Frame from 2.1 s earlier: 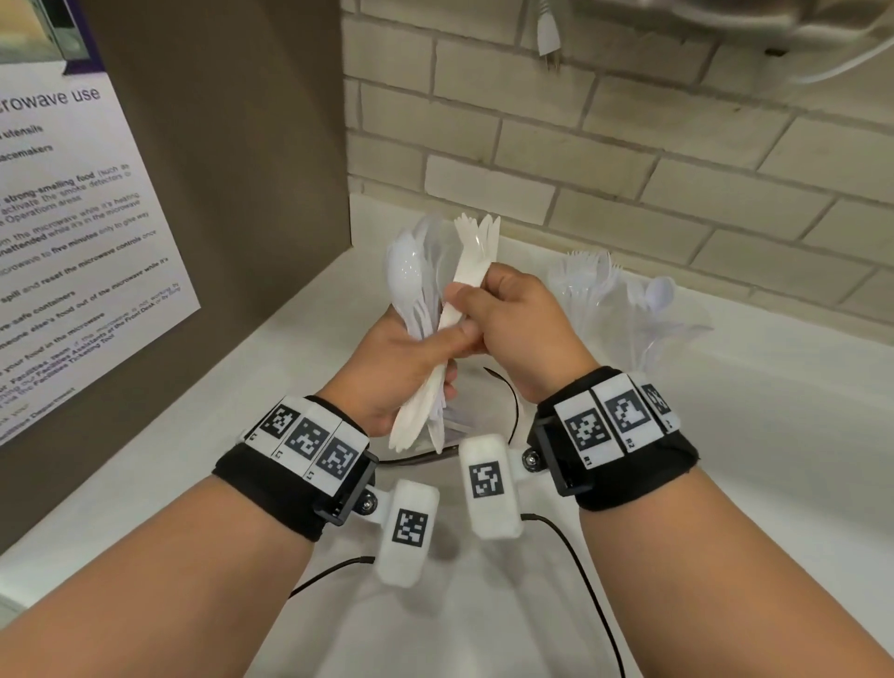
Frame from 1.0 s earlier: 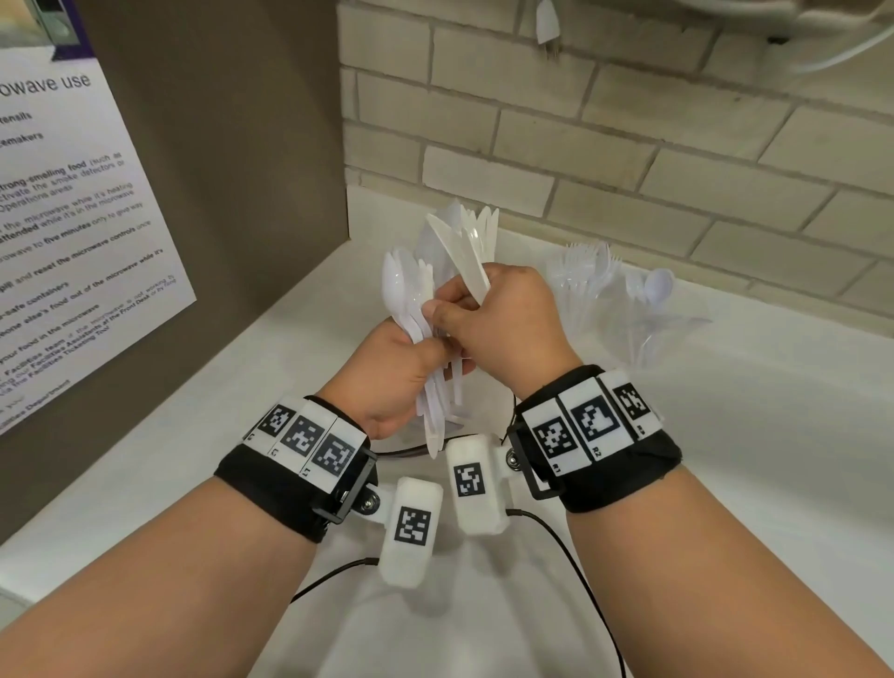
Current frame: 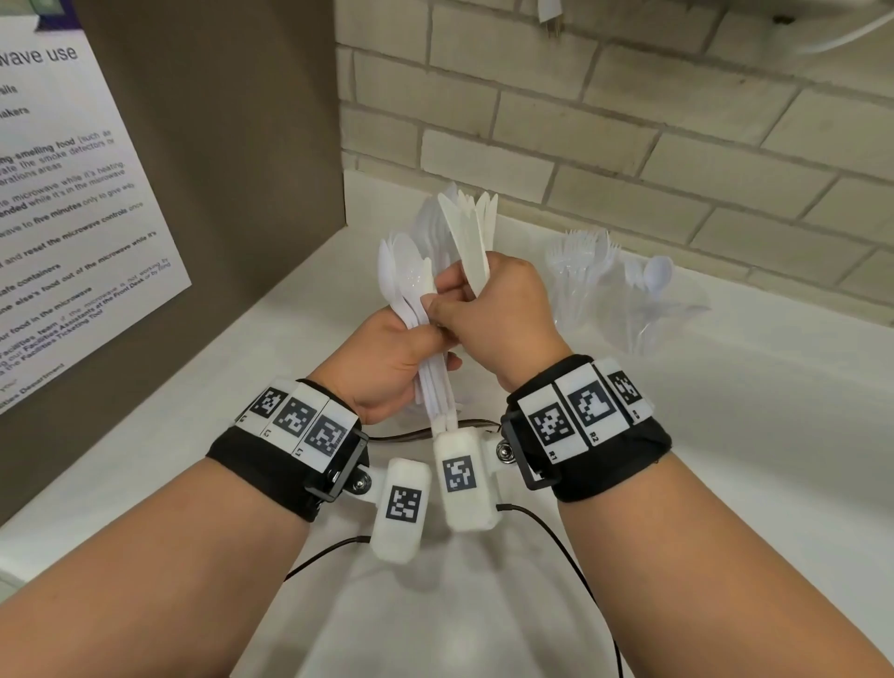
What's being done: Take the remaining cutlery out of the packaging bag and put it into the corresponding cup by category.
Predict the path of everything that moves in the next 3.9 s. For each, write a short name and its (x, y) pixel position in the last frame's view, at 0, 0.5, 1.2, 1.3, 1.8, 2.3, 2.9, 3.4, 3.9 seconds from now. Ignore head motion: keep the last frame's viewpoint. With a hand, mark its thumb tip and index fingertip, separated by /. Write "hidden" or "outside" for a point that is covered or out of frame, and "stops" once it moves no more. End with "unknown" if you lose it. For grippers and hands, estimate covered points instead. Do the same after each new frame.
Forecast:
bunch of white plastic knives: (472, 259) (485, 269) (540, 216) (517, 224) (586, 165) (518, 167) hidden hidden hidden
bunch of plastic spoons and forks: (416, 315) (417, 317) (433, 317) (434, 324) (375, 312) (373, 299) (415, 306) (484, 314) (485, 307)
left hand: (461, 336)/(481, 300) (458, 320)/(476, 306) (458, 317)/(481, 336) (458, 313)/(487, 340) (398, 283)/(410, 299) (394, 269)/(407, 286) (438, 270)/(447, 289) (518, 319)/(529, 325) (519, 293)/(535, 299)
right hand: (429, 297)/(439, 285) (459, 265)/(455, 276) (486, 195)/(487, 211) (459, 221)/(467, 235) (565, 144)/(560, 147) (501, 163)/(503, 158) (493, 156)/(498, 144) (491, 287)/(504, 288) (558, 244)/(562, 251)

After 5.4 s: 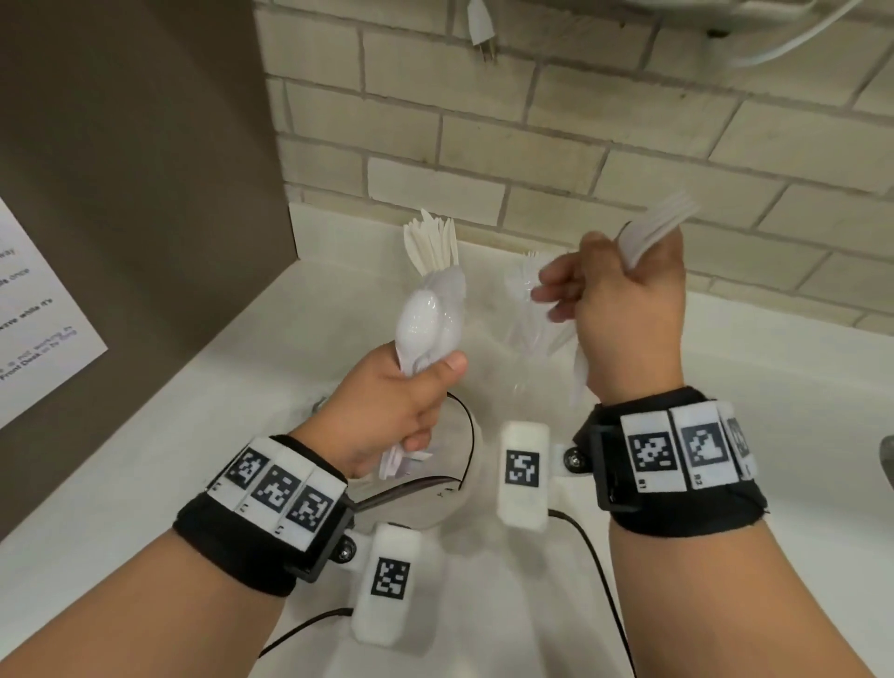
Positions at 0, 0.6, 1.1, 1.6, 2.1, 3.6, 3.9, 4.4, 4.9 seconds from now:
bunch of plastic spoons and forks: (422, 352) (407, 364) (421, 364) (423, 372) (395, 346) (441, 349) (491, 360) (544, 358) (650, 256)
bunch of translucent plastic forks: (636, 245) (525, 318) (516, 319) (513, 333) (619, 206) hidden hidden hidden hidden
clear zip bag with dark trim: (416, 468) (416, 468) (416, 468) (416, 468) (416, 468) (416, 468) (416, 468) (416, 468) (433, 455)
left hand: (462, 352)/(438, 378) (453, 362)/(480, 373) (457, 335)/(478, 362) (466, 357)/(495, 365) (436, 335)/(452, 354) (481, 353)/(459, 372) (545, 424)/(532, 394) (564, 417)/(525, 393) (472, 493)/(481, 442)
right hand: (595, 233)/(603, 230) (464, 317)/(487, 335) (464, 307)/(451, 328) (469, 328)/(467, 320) (593, 199)/(605, 179) (488, 256)/(489, 233) (449, 357)/(474, 310) (544, 303)/(568, 308) (634, 233)/(662, 229)

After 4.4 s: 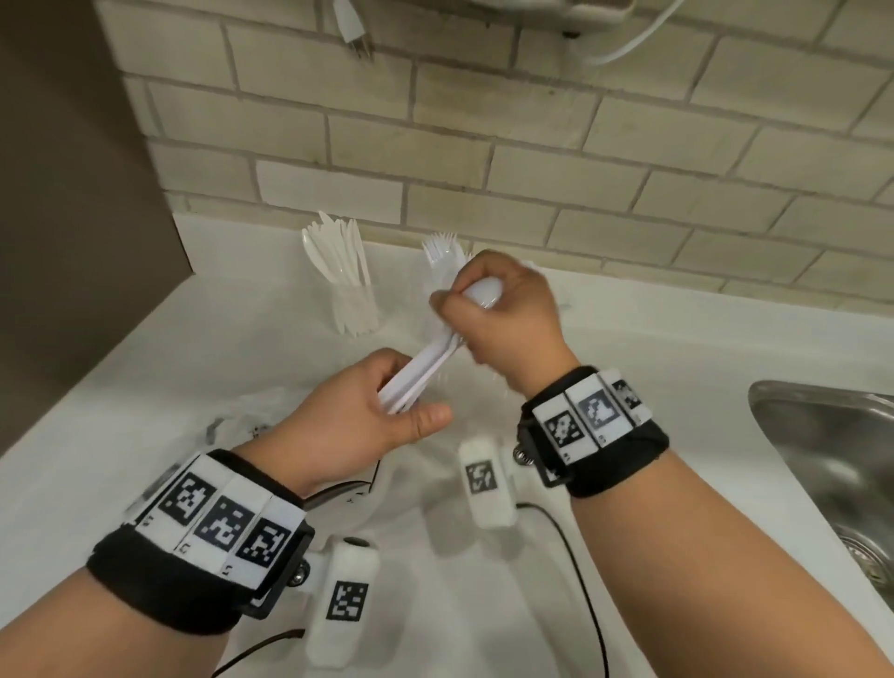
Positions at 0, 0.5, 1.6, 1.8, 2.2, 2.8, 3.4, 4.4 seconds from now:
bunch of plastic spoons and forks: (436, 350) (539, 243) hidden hidden hidden hidden hidden hidden
bunch of mixed plastic cutlery: hidden hidden hidden hidden (352, 441) (351, 437) (366, 421) (446, 246)
clear zip bag with dark trim: (314, 475) (346, 460) (347, 459) (343, 458) (348, 457) (342, 460) (340, 464) (360, 453)
left hand: (458, 404)/(424, 386) (387, 493)/(394, 441) (338, 470)/(331, 412) (343, 490)/(339, 397) (342, 488)/(329, 399) (337, 481)/(327, 397) (336, 425)/(339, 427) (306, 334)/(362, 371)
right hand: (432, 296)/(453, 299) (522, 222)/(547, 217) (384, 459)/(372, 407) (358, 479)/(358, 404) (379, 446)/(378, 416) (376, 460)/(382, 441) (372, 455)/(375, 441) (390, 246)/(394, 252)

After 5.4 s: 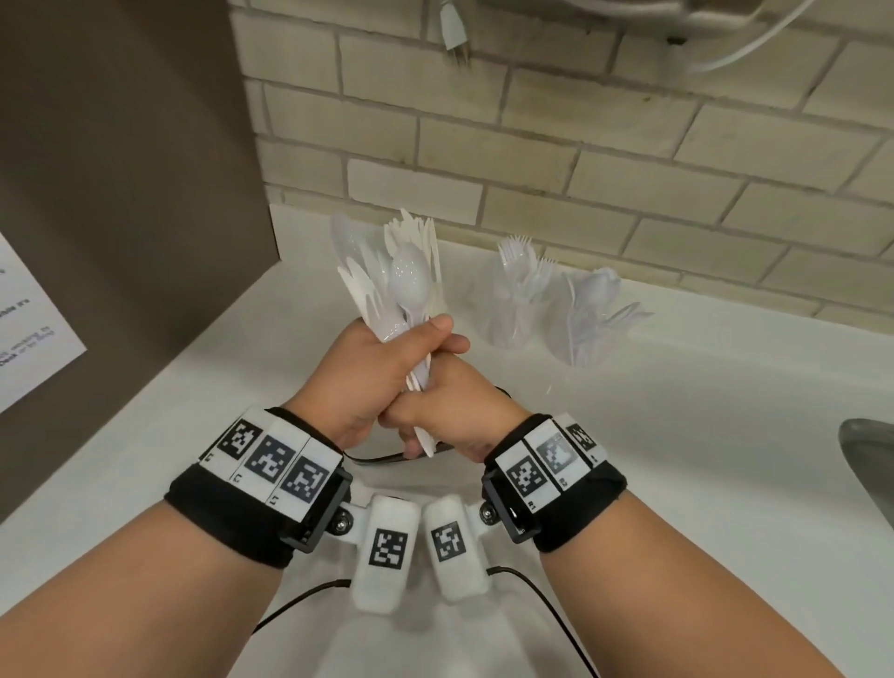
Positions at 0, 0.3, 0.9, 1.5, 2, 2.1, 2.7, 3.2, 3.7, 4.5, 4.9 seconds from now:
bunch of mixed plastic cutlery: (398, 315) (383, 326) (393, 362) (390, 366) (395, 368) (395, 367) (381, 340) (432, 326) (466, 337) (410, 294) (420, 306)
bunch of white plastic knives: hidden hidden hidden hidden hidden hidden (488, 305) (488, 297) (508, 282) (447, 250) (462, 261)
left hand: (454, 325)/(458, 340) (430, 313)/(440, 333) (434, 345)/(455, 358) (414, 334)/(466, 343) (414, 334)/(458, 320) (414, 337)/(457, 320) (424, 324)/(426, 335) (462, 345)/(468, 330) (507, 345)/(486, 322) (422, 282)/(440, 297) (427, 286)/(452, 310)
right hand: (384, 418)/(373, 396) (371, 418)/(385, 415) (424, 316)/(424, 310) (409, 346)/(414, 355) (414, 344)/(417, 356) (415, 344)/(416, 355) (493, 306)/(492, 307) (448, 319)/(451, 315) (454, 321)/(476, 312) (417, 260)/(413, 272) (428, 272)/(429, 280)

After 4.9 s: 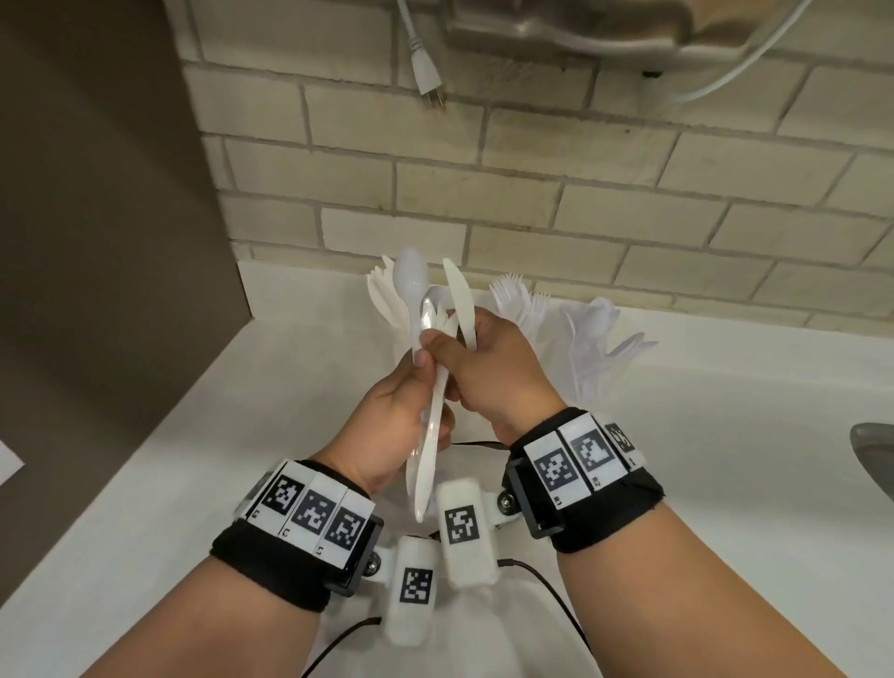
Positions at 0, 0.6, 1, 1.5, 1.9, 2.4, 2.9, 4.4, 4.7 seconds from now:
bunch of mixed plastic cutlery: (425, 370) (425, 350) (411, 341) (390, 337) (346, 351) (355, 355) (408, 341) (439, 381) (443, 382)
bunch of white plastic knives: (464, 315) (473, 316) (458, 364) (453, 297) (510, 222) (438, 256) hidden hidden hidden
translucent plastic fork: hidden hidden hidden hidden hidden hidden hidden (465, 352) (479, 292)
left hand: (430, 347)/(460, 369) (436, 345)/(464, 357) (429, 348)/(446, 349) (401, 337)/(411, 358) (365, 350)/(374, 362) (366, 358)/(380, 366) (388, 375)/(384, 327) (454, 393)/(468, 389) (459, 397)/(469, 395)
right hand: (428, 330)/(430, 338) (449, 320)/(440, 331) (458, 326)/(452, 333) (454, 281)/(452, 278) (480, 242)/(482, 225) (415, 271)/(419, 259) (396, 275)/(417, 261) (453, 335)/(455, 327) (494, 258)/(497, 258)

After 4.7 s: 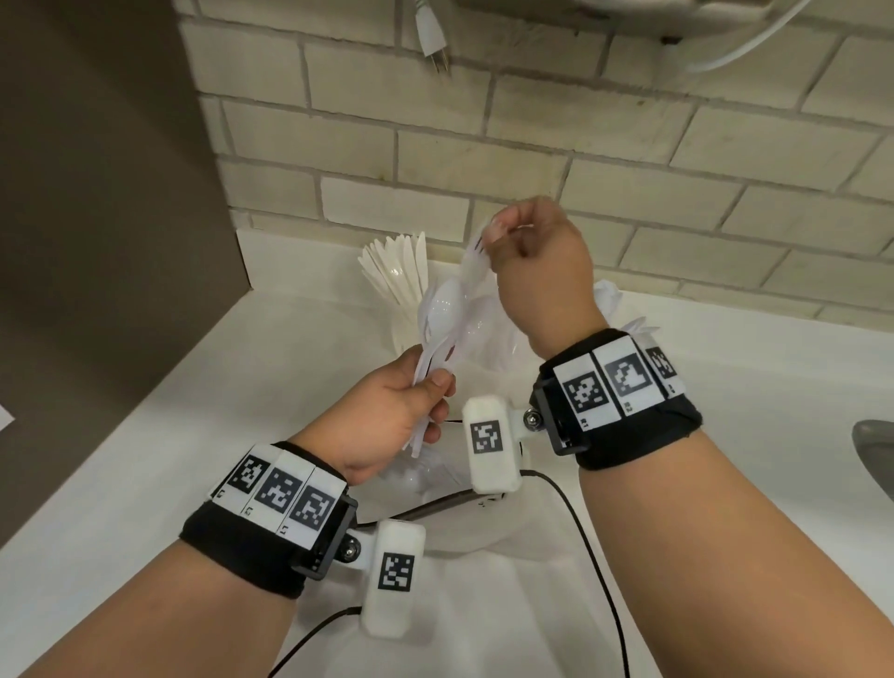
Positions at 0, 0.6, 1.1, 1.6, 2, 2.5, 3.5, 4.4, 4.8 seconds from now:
bunch of mixed plastic cutlery: (434, 356) (419, 348) (428, 349) (470, 383) (660, 249) (598, 301) hidden hidden hidden
translucent plastic fork: (475, 266) (536, 276) hidden hidden hidden hidden hidden hidden hidden
clear zip bag with dark trim: (436, 489) (436, 489) (436, 489) (436, 489) (436, 489) (449, 490) (413, 513) (424, 517) (426, 519)
left hand: (450, 372)/(460, 371) (442, 357)/(460, 355) (449, 357)/(467, 355) (499, 408)/(500, 402) (476, 421)/(473, 373) (467, 505)/(470, 460) (406, 564)/(402, 471) (396, 565)/(420, 503) (408, 571)/(449, 513)
right hand: (492, 231)/(494, 230) (563, 242)/(556, 235) (534, 260)/(535, 226) (452, 328)/(458, 310) (673, 209)/(689, 189) (598, 287)/(599, 276) (440, 524)/(458, 499) (449, 513)/(448, 458) (439, 509)/(449, 479)

